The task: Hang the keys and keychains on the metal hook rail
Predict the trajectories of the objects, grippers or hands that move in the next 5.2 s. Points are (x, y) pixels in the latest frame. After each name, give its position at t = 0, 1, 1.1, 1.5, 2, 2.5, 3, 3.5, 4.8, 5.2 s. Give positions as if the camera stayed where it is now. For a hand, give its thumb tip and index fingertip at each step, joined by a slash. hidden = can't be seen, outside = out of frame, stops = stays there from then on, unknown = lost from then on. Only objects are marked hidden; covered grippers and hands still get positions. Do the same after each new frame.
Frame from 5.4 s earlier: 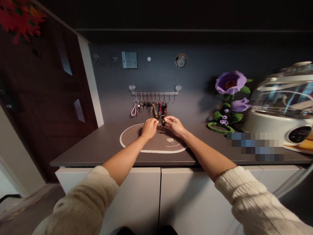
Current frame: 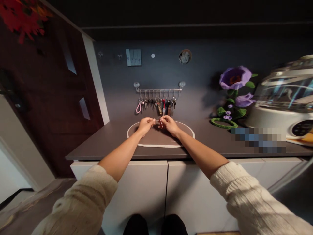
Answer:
pink loop strap keychain: (139, 106) (139, 106) (139, 106) (139, 106) (139, 106) (139, 106) (139, 106) (139, 106) (151, 99) (154, 95)
black and silver key bunch: (174, 102) (174, 102) (174, 102) (174, 102) (174, 102) (174, 102) (174, 102) (174, 102) hidden (174, 89)
key with small red tag: (160, 122) (182, 99) (182, 99) (181, 102) (179, 101) (179, 101) (179, 101) (179, 101) (181, 92) (179, 85)
dark brown leather strap keychain: (167, 108) (167, 108) (167, 108) (167, 108) (167, 108) (167, 108) (167, 108) (167, 108) (169, 103) (171, 101)
tan strap keychain: (159, 108) (159, 108) (159, 108) (159, 108) (159, 108) (159, 108) (159, 108) (159, 108) (155, 106) (160, 96)
keys with red strap: (164, 104) (164, 104) (164, 104) (164, 104) (164, 104) (164, 104) (164, 104) (164, 104) (168, 96) (167, 91)
left hand: (156, 119)/(156, 122) (158, 127)/(158, 129) (158, 127)/(158, 129) (158, 127)/(158, 129) (157, 124)/(155, 114) (150, 137)/(138, 113) (149, 136)/(137, 116) (146, 107)/(136, 100) (151, 94)/(149, 95) (154, 89)/(152, 89)
right hand: (160, 118)/(162, 119) (182, 95)/(182, 96) (182, 96)/(181, 97) (181, 100)/(181, 100) (180, 105)/(181, 102) (165, 132)/(175, 111) (166, 133)/(172, 114) (175, 105)/(186, 98) (170, 93)/(178, 91) (168, 89)/(175, 86)

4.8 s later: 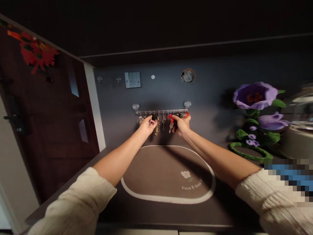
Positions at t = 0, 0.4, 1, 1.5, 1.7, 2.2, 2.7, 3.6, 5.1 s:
pink loop strap keychain: (152, 122) (155, 118) (149, 152) (145, 156) (144, 158) (140, 162) stops
black and silver key bunch: hidden (177, 111) (174, 155) (174, 155) (174, 155) (174, 155) hidden hidden hidden
key with small red tag: (187, 115) (184, 108) hidden hidden hidden hidden hidden hidden hidden
dark brown leather strap keychain: (173, 127) (176, 125) (185, 159) stops
tan strap keychain: (156, 130) (161, 119) hidden hidden hidden hidden hidden hidden hidden
keys with red strap: (171, 119) (170, 116) (160, 152) (160, 152) (160, 152) hidden hidden hidden hidden
small dark key on ring: (163, 122) (163, 122) (163, 122) (163, 124) (163, 120) (164, 153) hidden hidden hidden
left hand: (151, 116)/(149, 118) (155, 111)/(153, 112) (156, 160)/(154, 155) (157, 166)/(161, 161) (150, 166)/(155, 159) (143, 152)/(145, 144) (138, 133)/(136, 154) (141, 143)/(140, 159) (150, 152)/(151, 155)
right hand: (173, 115)/(183, 112) (170, 112)/(179, 107) (171, 148)/(170, 144) (162, 124)/(162, 127) (163, 118)/(162, 122) (166, 154)/(165, 153) (169, 131)/(174, 154) (175, 141)/(177, 162) (156, 150)/(156, 152)

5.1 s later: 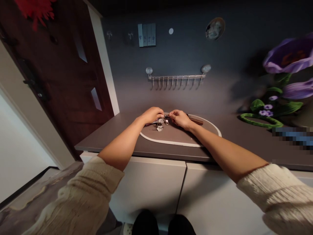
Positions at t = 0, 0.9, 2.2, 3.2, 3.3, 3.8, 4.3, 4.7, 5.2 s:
pink loop strap keychain: (156, 122) (159, 116) (164, 106) (151, 96) stops
left hand: (163, 116)/(163, 118) (166, 103)/(166, 105) (158, 99)/(160, 102) (143, 101)/(147, 102) (143, 101)/(147, 103) (144, 100)/(147, 102) (158, 109)/(160, 109) (161, 117)/(164, 116) (161, 117)/(163, 118)
right hand: (169, 114)/(169, 116) (168, 113)/(168, 113) (170, 97)/(170, 100) unknown

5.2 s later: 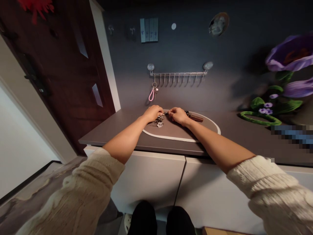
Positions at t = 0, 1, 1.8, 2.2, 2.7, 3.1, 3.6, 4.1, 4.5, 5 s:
small silver keys on ring: hidden (164, 110) (165, 109) (167, 109) (165, 97) (161, 85) (160, 86) (160, 88) stops
left hand: (162, 114)/(164, 115) (162, 104)/(164, 105) (165, 103)/(165, 104) (167, 104)/(166, 105) (157, 104)/(158, 107) (155, 104)/(155, 108) (155, 104)/(155, 108) (154, 104)/(155, 108) (155, 105)/(155, 108) (157, 109)/(159, 110)
right hand: (168, 113)/(167, 114) (166, 110)/(165, 109) (166, 106)/(167, 107) (168, 106)/(168, 107) (167, 91)/(168, 93) (166, 79)/(164, 81) (163, 82)/(161, 83) (163, 84)/(162, 85) (165, 87)/(164, 86) (170, 98)/(169, 96)

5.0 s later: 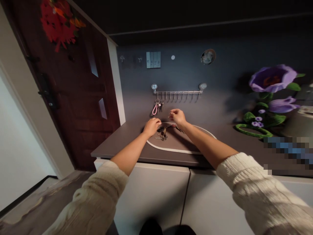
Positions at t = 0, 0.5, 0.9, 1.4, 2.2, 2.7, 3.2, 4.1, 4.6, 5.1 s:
black-headed keys on ring: hidden (164, 131) (164, 131) (162, 130) (163, 127) (164, 127) (166, 126) (167, 103) (167, 104) hidden
left hand: (160, 123)/(161, 123) (162, 130)/(163, 129) (161, 130)/(162, 132) (161, 125)/(162, 127) (162, 122)/(163, 124) (163, 123)/(164, 124) (161, 122)/(162, 124) stops
right hand: (171, 113)/(170, 111) (169, 126)/(169, 126) (169, 128)/(168, 128) (167, 128)/(166, 128) (165, 124)/(165, 125) (165, 123)/(166, 124) (168, 120)/(169, 121) (169, 97)/(168, 98) (168, 100)/(167, 100) unknown

